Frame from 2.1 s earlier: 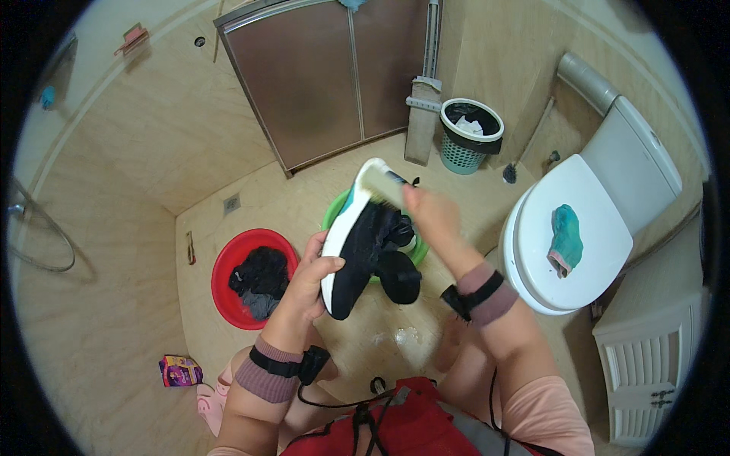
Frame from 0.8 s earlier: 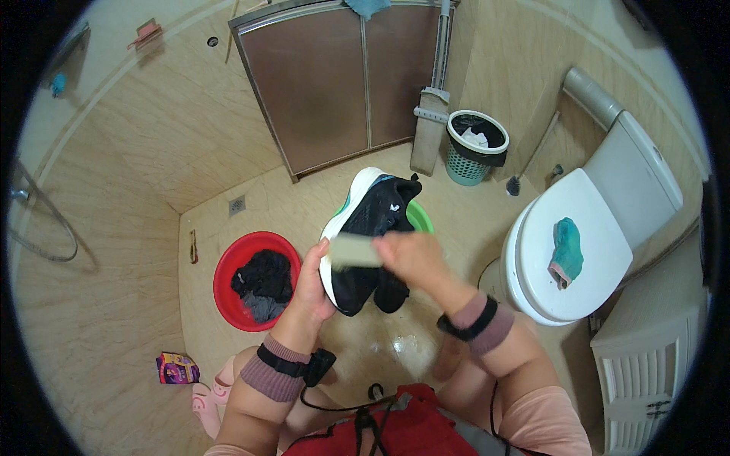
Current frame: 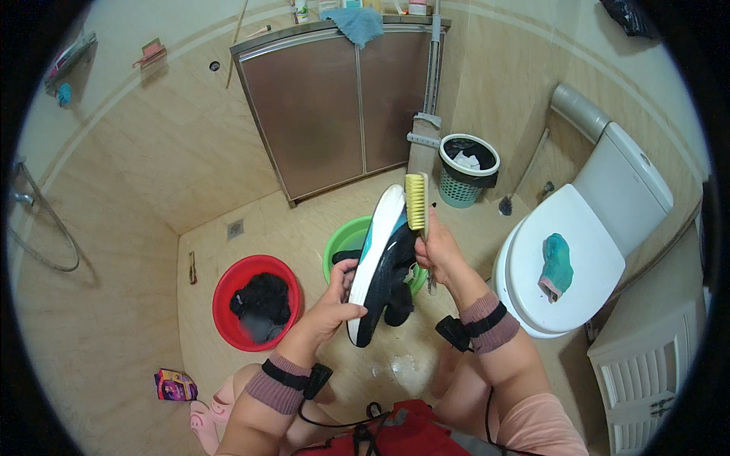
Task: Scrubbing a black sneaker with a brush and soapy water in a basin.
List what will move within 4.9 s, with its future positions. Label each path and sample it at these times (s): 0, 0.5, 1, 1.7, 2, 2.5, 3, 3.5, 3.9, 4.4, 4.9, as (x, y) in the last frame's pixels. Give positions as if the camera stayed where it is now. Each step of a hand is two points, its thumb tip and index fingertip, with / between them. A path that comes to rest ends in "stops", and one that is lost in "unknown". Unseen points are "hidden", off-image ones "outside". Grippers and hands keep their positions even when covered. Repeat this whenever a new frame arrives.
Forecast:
black sneaker with white sole: (383, 262) (377, 276) (380, 286) (373, 282) (376, 279) (366, 289) (376, 283) (379, 286) (374, 290) (363, 297) (377, 276)
scrub brush with yellow bristles: (419, 212) (387, 235) (367, 256) (367, 256) (398, 216) (350, 271) (391, 223) (390, 219) (378, 233) (346, 276) (410, 211)
left hand: (363, 306)/(358, 258) (380, 281)/(360, 245) (381, 294)/(366, 253) (375, 290)/(358, 248) (375, 293)/(361, 248) (368, 294)/(356, 260) (369, 296)/(357, 253) (374, 299)/(365, 256) (370, 296)/(361, 255) (362, 294)/(355, 259) (368, 292)/(363, 253)
right hand: (430, 204)/(417, 231) (401, 233)/(413, 247) (392, 240)/(411, 248) (388, 245)/(407, 255) (406, 216)/(420, 231) (374, 252)/(394, 261) (400, 227)/(414, 242) (404, 225)/(419, 241) (392, 235)/(410, 247) (373, 256)/(394, 264) (421, 215)/(430, 232)

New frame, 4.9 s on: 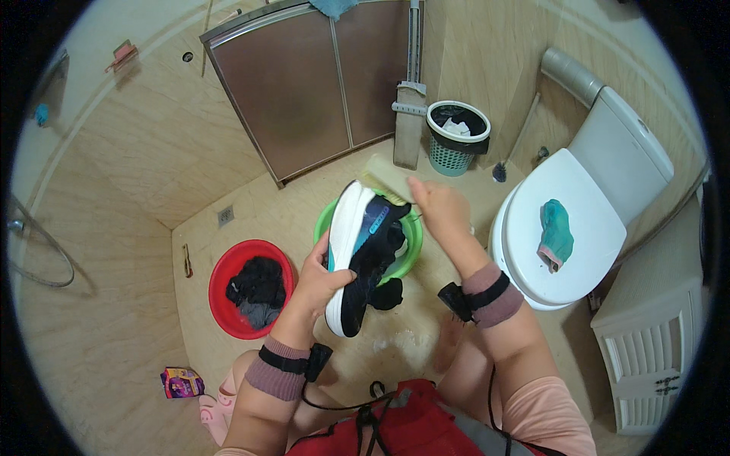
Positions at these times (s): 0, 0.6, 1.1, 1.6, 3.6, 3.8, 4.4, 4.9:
black sneaker with white sole: (362, 253) (358, 236) (361, 242) (345, 239) (326, 202) (303, 189) (322, 180) (320, 177)
scrub brush with yellow bristles: (391, 181) (417, 174) (391, 190) (351, 221) (404, 189) (355, 223) (397, 173) (453, 160)
left hand: (353, 270)/(345, 229) (356, 271)/(330, 219) (368, 264)/(330, 211) (356, 251)/(320, 207) (318, 221)/(330, 198) (318, 222)/(291, 198) (322, 227)/(293, 189) (291, 215)/(301, 180)
right hand: (402, 184)/(415, 202) (423, 175)/(405, 206) (405, 187)/(395, 221) (359, 230)/(384, 244) (375, 217)/(385, 207) (360, 235)/(387, 233) (389, 196)/(406, 210) (409, 180)/(411, 180)

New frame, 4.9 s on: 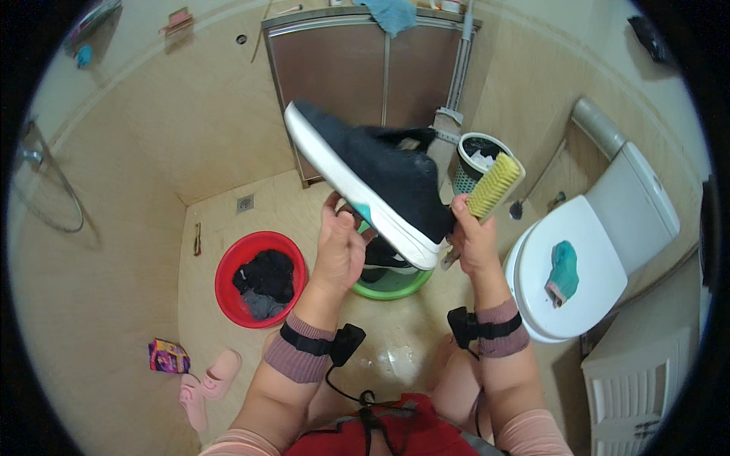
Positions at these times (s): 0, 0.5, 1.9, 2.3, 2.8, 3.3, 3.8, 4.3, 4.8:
black sneaker with white sole: (371, 182) (323, 193) (312, 198) (308, 195) (304, 194) (311, 192) (311, 193) (312, 197) (319, 199)
scrub brush with yellow bristles: (490, 192) (423, 198) (391, 239) (381, 239) (401, 233) (413, 229) (408, 228) (387, 232) (379, 234)
left hand: (341, 210)/(349, 182) (317, 190)/(314, 177) (316, 198)/(302, 184) (316, 198)/(306, 184) (317, 200)/(307, 187) (316, 199)/(311, 187) (322, 201)/(314, 188) (330, 205)/(317, 190) (336, 206)/(319, 191)
right hand: (450, 202)/(450, 203) (415, 221)/(428, 221) (397, 238)/(422, 244) (384, 241)/(412, 246) (400, 236)/(426, 241) (414, 230)/(440, 235) (406, 232)/(430, 236) (393, 233)/(419, 237) (388, 234)/(414, 235)

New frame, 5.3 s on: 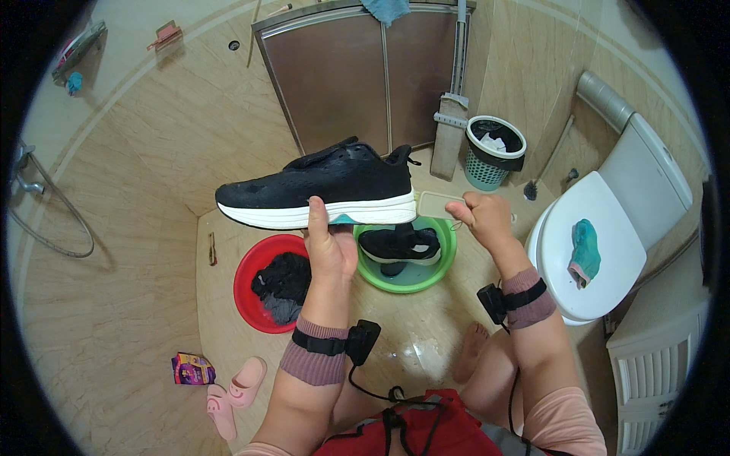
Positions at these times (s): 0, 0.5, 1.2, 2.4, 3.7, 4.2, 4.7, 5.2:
black sneaker with white sole: (322, 192) (327, 193) (347, 198) (349, 200) (340, 198) (338, 195) (337, 194) (328, 192)
scrub brush with yellow bristles: (441, 206) (435, 210) (421, 224) (417, 226) (429, 222) (446, 209) (442, 212) (423, 231)
left hand: (308, 196)/(316, 182) (338, 200)/(328, 188) (356, 206)/(339, 192) (363, 210)/(339, 194) (342, 203)/(333, 191) (333, 200)/(333, 189) (338, 199)/(329, 191) (326, 201)/(325, 183)
right hand: (444, 206)/(468, 211) (435, 212)/(460, 216) (426, 223)/(451, 219) (424, 221)/(449, 219) (432, 222)/(456, 218) (445, 211)/(467, 213) (441, 213)/(464, 215) (424, 234)/(451, 229)

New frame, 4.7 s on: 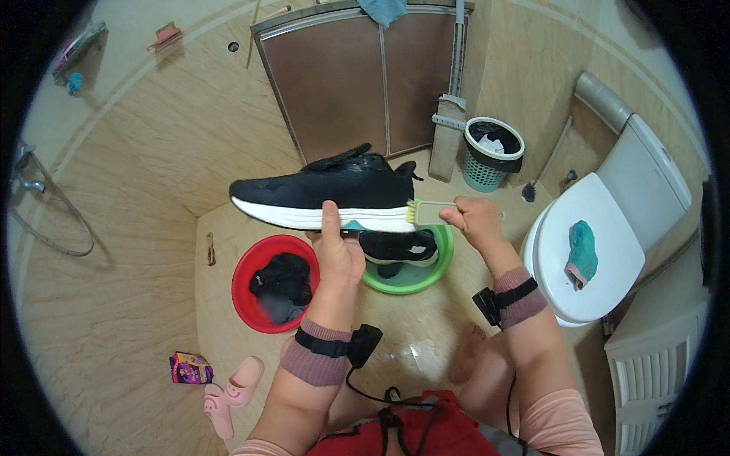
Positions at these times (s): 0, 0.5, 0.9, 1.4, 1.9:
black sneaker with white sole: (328, 196) (320, 195) (331, 202) (370, 252) (391, 244)
scrub brush with yellow bristles: (435, 213) (415, 233) (426, 197) (446, 187) (458, 182)
left hand: (329, 201)/(321, 193) (317, 203)/(317, 185) (324, 200)/(326, 193) (358, 233)/(361, 246) (382, 233)/(377, 243)
right hand: (433, 214)/(456, 217) (416, 235)/(444, 230) (436, 202)/(453, 215) (458, 188)/(463, 213) (472, 183)/(471, 212)

